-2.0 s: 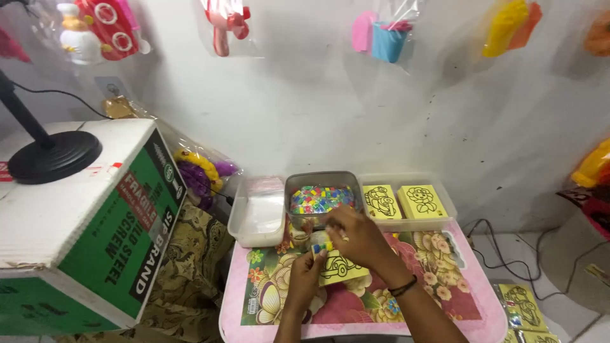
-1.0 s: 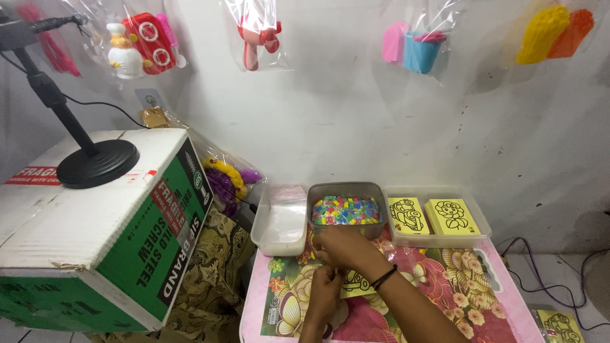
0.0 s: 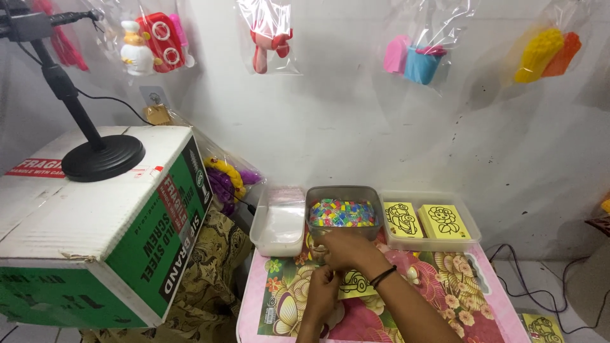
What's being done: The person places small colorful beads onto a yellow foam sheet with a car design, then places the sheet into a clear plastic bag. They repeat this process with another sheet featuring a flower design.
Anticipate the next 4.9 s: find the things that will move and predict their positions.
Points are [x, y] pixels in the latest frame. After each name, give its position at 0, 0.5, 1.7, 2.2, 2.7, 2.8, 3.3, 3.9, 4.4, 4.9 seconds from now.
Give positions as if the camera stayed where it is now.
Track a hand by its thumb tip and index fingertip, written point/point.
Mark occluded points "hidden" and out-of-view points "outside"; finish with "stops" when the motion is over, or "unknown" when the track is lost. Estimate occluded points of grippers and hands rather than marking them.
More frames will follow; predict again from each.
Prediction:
right hand: [334, 256]/[326, 254] [321, 253]/[318, 255] [437, 262]/[435, 264] [432, 275]/[428, 271] [421, 275]/[419, 274] [426, 266]/[424, 259] [421, 273]/[430, 278] [428, 268]/[436, 280] [428, 274]/[432, 253] [425, 271]/[428, 264]

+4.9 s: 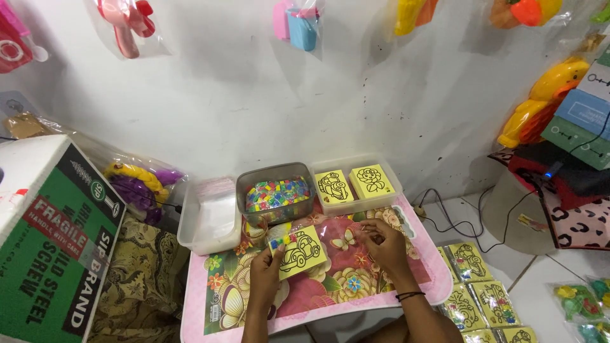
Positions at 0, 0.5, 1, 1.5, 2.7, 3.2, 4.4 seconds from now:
right hand: [356, 234]/[359, 226] [365, 229]/[362, 226] [366, 234]/[366, 233] [369, 226]/[372, 226] [360, 234]/[359, 229] [357, 238]/[352, 232] [320, 248]/[318, 247]

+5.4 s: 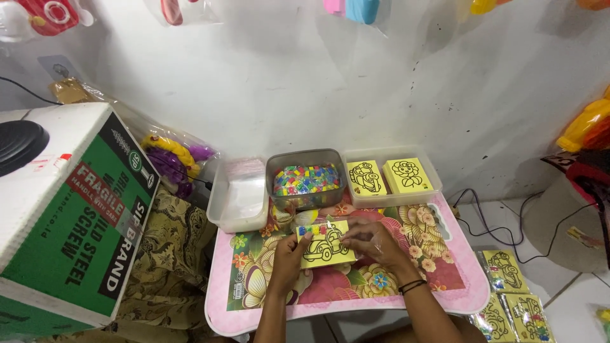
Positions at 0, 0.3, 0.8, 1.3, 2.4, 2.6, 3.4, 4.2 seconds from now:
yellow foam sheet with car design: [326, 244] [327, 245] [326, 242] [326, 241] [352, 253] [348, 253] stops
small bunch of colorful beads: [312, 231] [313, 231] [310, 229] [309, 228] [343, 267] [339, 268] stops
clear plastic bag: [362, 241] [357, 242] [342, 238] [336, 236] [348, 248] [346, 248] [339, 246] [341, 246]
left hand: [312, 234]/[309, 249] [314, 235]/[313, 248] [310, 232]/[307, 249] [309, 232]/[306, 249] [320, 239]/[322, 228] [322, 240]/[317, 222] [319, 238]/[315, 227] [322, 240]/[317, 227]
right hand: [343, 242]/[340, 241] [338, 249]/[335, 243] [351, 231]/[341, 237] [362, 223]/[342, 235] [361, 225]/[372, 202] [359, 225]/[368, 203] [343, 247]/[344, 209] [341, 249]/[337, 212]

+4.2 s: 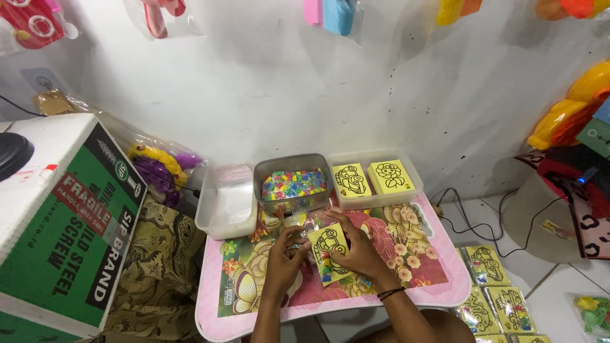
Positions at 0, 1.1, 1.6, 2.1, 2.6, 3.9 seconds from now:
small bunch of colorful beads: [326, 268] [325, 269] [324, 270] [325, 269] [325, 270] [313, 272]
right hand: [329, 251]/[324, 214] [337, 246]/[329, 213] [343, 243]/[331, 213] [337, 245]/[329, 215] [338, 246]/[328, 216] [334, 237]/[334, 232]

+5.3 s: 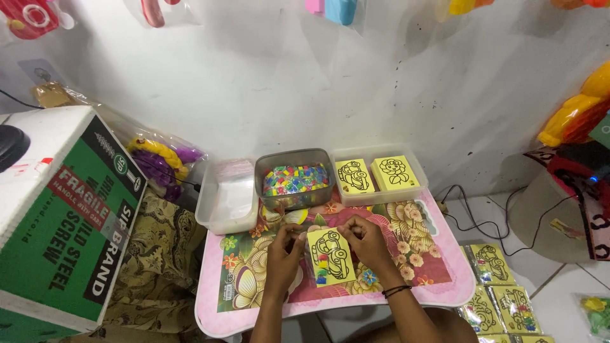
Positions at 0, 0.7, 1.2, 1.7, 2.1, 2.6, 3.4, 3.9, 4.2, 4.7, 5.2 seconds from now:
small bunch of colorful beads: [322, 270] [323, 270] [320, 265] [320, 254] stops
left hand: [303, 235]/[304, 230] [305, 235]/[309, 242] [315, 242]/[310, 230] [331, 254]/[309, 216] [333, 251]/[311, 216] [324, 258]/[313, 216] [325, 260]/[313, 216] [333, 254]/[313, 216] [328, 256]/[313, 216] [330, 253]/[313, 216] [334, 246]/[313, 217]

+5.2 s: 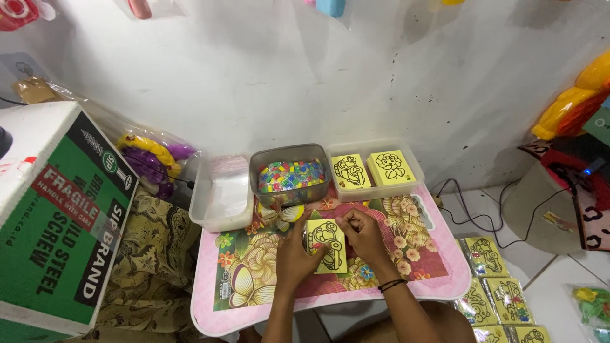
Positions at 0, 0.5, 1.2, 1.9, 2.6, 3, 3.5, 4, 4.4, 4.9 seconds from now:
left hand: [331, 242]/[309, 212] [323, 235]/[302, 214] [323, 239]/[298, 213] [324, 235]/[298, 213] [325, 233]/[299, 214] [323, 229]/[296, 212] [304, 228]/[294, 221] [309, 230]/[306, 222] [307, 229]/[296, 218] [307, 230]/[295, 220]
right hand: [337, 219]/[345, 231] [336, 245]/[321, 210] [337, 251]/[318, 218] [333, 249]/[319, 216] [331, 246]/[318, 217] [336, 223]/[337, 204] [339, 220]/[340, 209] [343, 218]/[339, 218] stops

